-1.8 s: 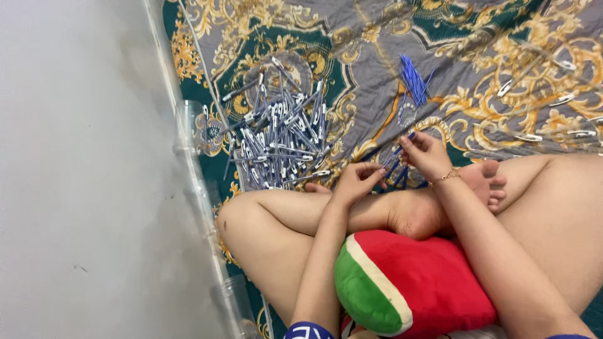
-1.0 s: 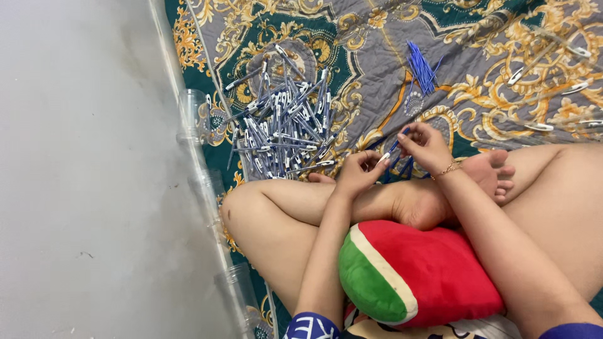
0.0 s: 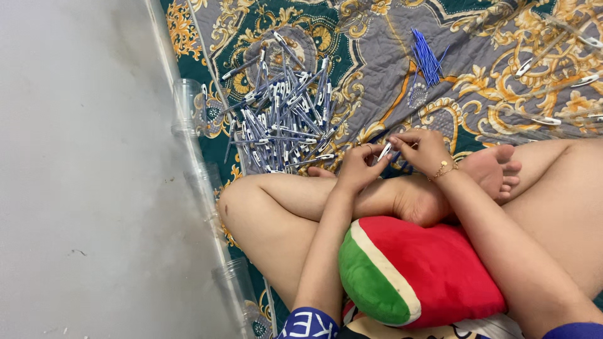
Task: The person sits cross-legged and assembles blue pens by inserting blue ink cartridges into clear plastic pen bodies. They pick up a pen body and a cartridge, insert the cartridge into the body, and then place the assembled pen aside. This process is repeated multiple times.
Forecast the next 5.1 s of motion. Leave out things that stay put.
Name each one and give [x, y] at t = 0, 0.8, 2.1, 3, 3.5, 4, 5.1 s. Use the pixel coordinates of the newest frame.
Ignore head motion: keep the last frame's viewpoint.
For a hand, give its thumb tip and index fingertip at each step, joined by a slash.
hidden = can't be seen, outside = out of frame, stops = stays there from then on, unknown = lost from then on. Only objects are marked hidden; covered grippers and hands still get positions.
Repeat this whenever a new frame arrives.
blue pen with white clip: [383, 154] [382, 151] [415, 238] [431, 245] [428, 200] [446, 211] [433, 241]
left hand: [387, 159]/[387, 149] [390, 154]/[388, 144] [411, 249]/[412, 233] [430, 259]/[426, 223] [419, 171]/[456, 145] [425, 208]/[453, 156] [429, 247]/[429, 217]
right hand: [392, 139]/[390, 136] [392, 141]/[385, 133] [494, 224]/[478, 196] [523, 206]/[502, 180] [522, 155]/[514, 159] [577, 168]/[532, 159] [572, 215]/[503, 218]

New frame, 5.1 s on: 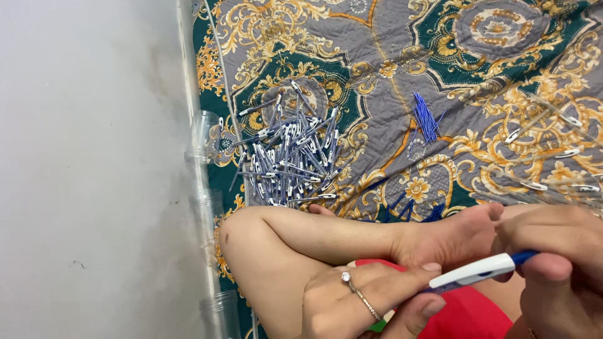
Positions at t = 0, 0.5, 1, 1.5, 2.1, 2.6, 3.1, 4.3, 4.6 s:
blue pen with white clip: [435, 285] [442, 291] [434, 288] [417, 274] [424, 281] hidden hidden hidden hidden
blue ink cartridge: hidden hidden hidden hidden hidden hidden [436, 128] [445, 138] hidden
left hand: [433, 289]/[434, 261] [439, 303]/[438, 276] [442, 304]/[437, 272] [404, 287]/[418, 256] [418, 297]/[427, 263] [291, 178]/[277, 179] [346, 187]/[351, 188] [366, 184]/[359, 177] [378, 187]/[376, 183]
right hand: [556, 271]/[498, 272] [563, 280]/[509, 267] [532, 275]/[483, 255] [500, 243]/[476, 243] [514, 248]/[480, 240] [502, 197]/[498, 175] [418, 177]/[422, 185] [443, 145]/[446, 146] [406, 187]/[401, 183]

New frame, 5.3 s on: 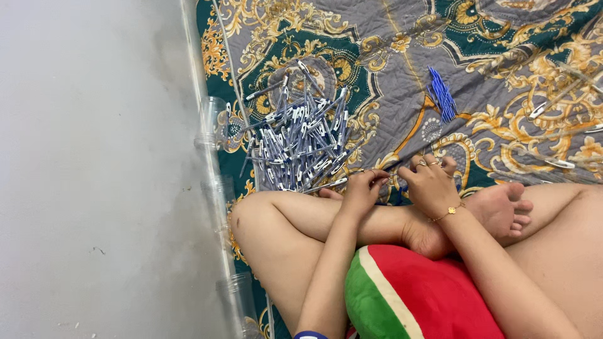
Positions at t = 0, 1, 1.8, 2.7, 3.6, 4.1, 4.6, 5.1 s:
left hand: [386, 178]/[390, 175] [371, 166]/[372, 162] [382, 177]/[384, 174] [384, 180]/[387, 177] [386, 180]/[389, 177] [385, 180]/[388, 177] [384, 180]/[388, 176] [380, 177]/[383, 174]
right hand: [412, 174]/[405, 180] [398, 197]/[392, 189] [412, 155]/[417, 147] [431, 143]/[434, 135] [430, 145]/[434, 137] [428, 145]/[432, 138] [430, 144]/[433, 137] [427, 147]/[428, 137]

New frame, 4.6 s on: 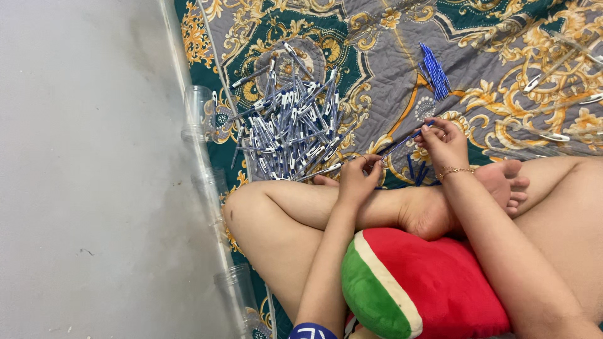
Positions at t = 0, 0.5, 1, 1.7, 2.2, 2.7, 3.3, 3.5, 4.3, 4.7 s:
clear pen body with white clip: [540, 134] [540, 134] [540, 134] [540, 134] [540, 134] [540, 134] [524, 127] [511, 124] [395, 153] [392, 150]
blue ink cartridge: [398, 144] [396, 142] [392, 145] [391, 144] [390, 146] [394, 153] [368, 146] [360, 142] [332, 145] [338, 146]
left hand: [379, 164]/[382, 160] [374, 162]/[378, 158] [373, 159]/[378, 156] [371, 158]/[376, 155] [373, 159]/[377, 157] [388, 172]/[388, 167] [384, 163]/[380, 161] [380, 159]/[376, 157] [357, 146]/[352, 144] [361, 146]/[361, 143]
right hand: [424, 125]/[427, 118] [421, 128]/[421, 118] [417, 125]/[419, 126] [414, 129]/[417, 128] [411, 131]/[416, 128] [393, 148]/[396, 139] [513, 132]/[522, 123] [502, 122]/[498, 125] [403, 150]/[401, 153] [401, 146]/[398, 151]

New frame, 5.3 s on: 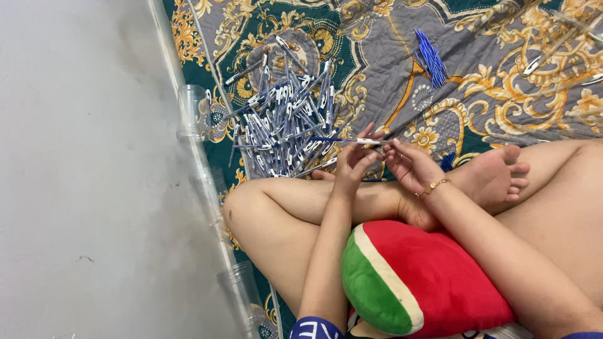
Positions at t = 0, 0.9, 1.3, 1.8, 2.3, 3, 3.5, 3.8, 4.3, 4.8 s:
clear pen body with white clip: [386, 142] [391, 141] [408, 139] [387, 152] [405, 140] [399, 145] [407, 145] [424, 139] [437, 134] [437, 134]
blue ink cartridge: [341, 140] [366, 148] [402, 142] hidden hidden hidden hidden hidden hidden hidden
blue pen tip: hidden hidden hidden hidden [370, 158] [366, 156] [369, 153] [370, 154] [379, 148] [379, 151]
left hand: [378, 154]/[373, 124] [349, 142]/[359, 144] [377, 144]/[383, 166] [369, 142]/[379, 160] [381, 154]/[388, 152] [379, 154]/[380, 152] [374, 146]/[378, 152] [377, 145]/[384, 156] [372, 150]/[380, 161] [374, 152]/[381, 159]
right hand: [393, 139]/[392, 141] [403, 135]/[403, 135] [424, 128]/[413, 129] [378, 151]/[377, 149] [415, 131]/[403, 137] [406, 138]/[399, 143] [392, 145]/[400, 143] [405, 135]/[407, 136] [423, 127]/[423, 129] [421, 128]/[421, 130]

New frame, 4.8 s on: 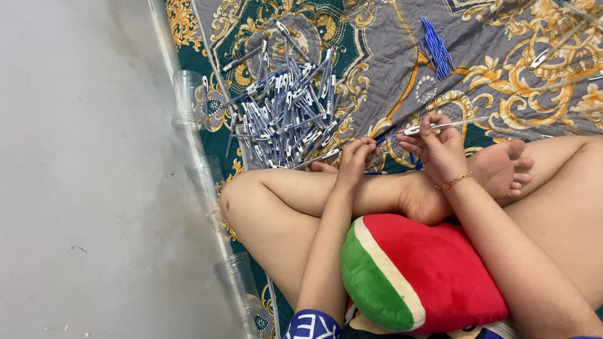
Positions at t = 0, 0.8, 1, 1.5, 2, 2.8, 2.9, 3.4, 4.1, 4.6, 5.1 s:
clear pen body with white clip: [441, 125] [427, 130] [417, 135] [412, 139] [410, 140] [415, 131] [415, 132] [414, 132] [372, 124] [367, 123] [342, 128]
left hand: [375, 144]/[381, 151] [386, 149]/[392, 152] [386, 149]/[393, 151] [380, 144]/[378, 139] [372, 136]/[375, 136] [375, 135]/[383, 152] [375, 135]/[382, 151] [374, 135]/[380, 150] [345, 131]/[356, 136] [359, 142]/[355, 133] [350, 136]/[345, 137]
right hand: [424, 119]/[423, 121] [403, 130]/[405, 132] [399, 136]/[403, 137] [387, 142]/[392, 143] [383, 148]/[386, 145] [419, 121]/[403, 130] [418, 121]/[402, 130] [417, 121]/[400, 131] [396, 136]/[389, 141] [401, 136]/[399, 139] [395, 143]/[392, 133]

